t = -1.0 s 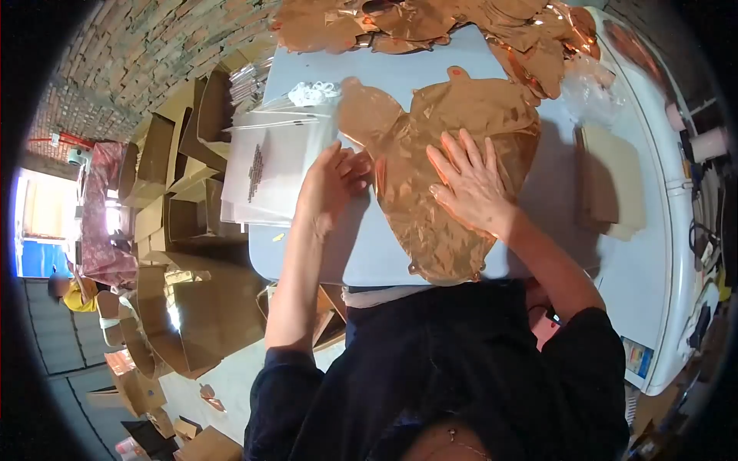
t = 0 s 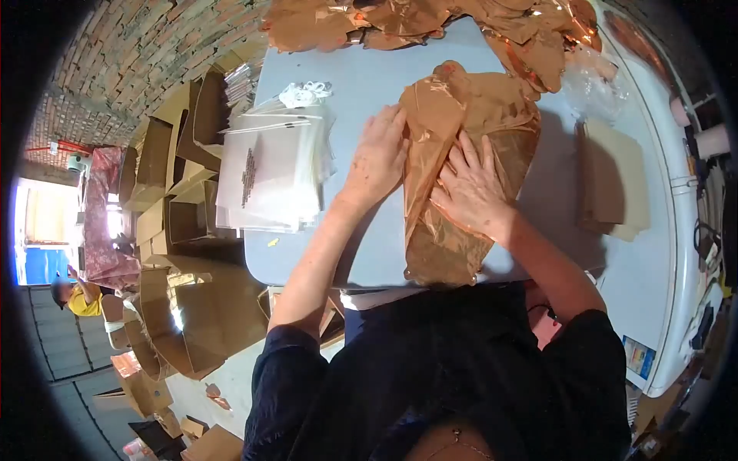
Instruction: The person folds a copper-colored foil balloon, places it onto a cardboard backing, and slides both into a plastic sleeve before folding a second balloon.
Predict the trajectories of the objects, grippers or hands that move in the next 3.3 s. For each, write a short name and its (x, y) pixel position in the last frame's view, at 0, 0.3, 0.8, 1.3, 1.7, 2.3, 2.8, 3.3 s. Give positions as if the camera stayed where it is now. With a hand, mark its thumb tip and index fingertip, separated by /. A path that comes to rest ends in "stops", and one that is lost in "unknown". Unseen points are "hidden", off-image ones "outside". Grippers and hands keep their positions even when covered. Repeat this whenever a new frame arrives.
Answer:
left hand: (405, 143)/(402, 110) (414, 142)/(404, 109) (425, 148)/(422, 115) (435, 159)/(427, 121) (440, 168)/(426, 119) (439, 172)/(425, 123) (440, 185)/(433, 132) (430, 269)/(446, 221)
right hand: (431, 188)/(435, 158) (436, 188)/(435, 154) (432, 189)/(432, 154) (435, 189)/(433, 148) (443, 209)/(446, 163) (419, 134)/(409, 105) (419, 112)/(412, 86) (415, 117)/(411, 85)

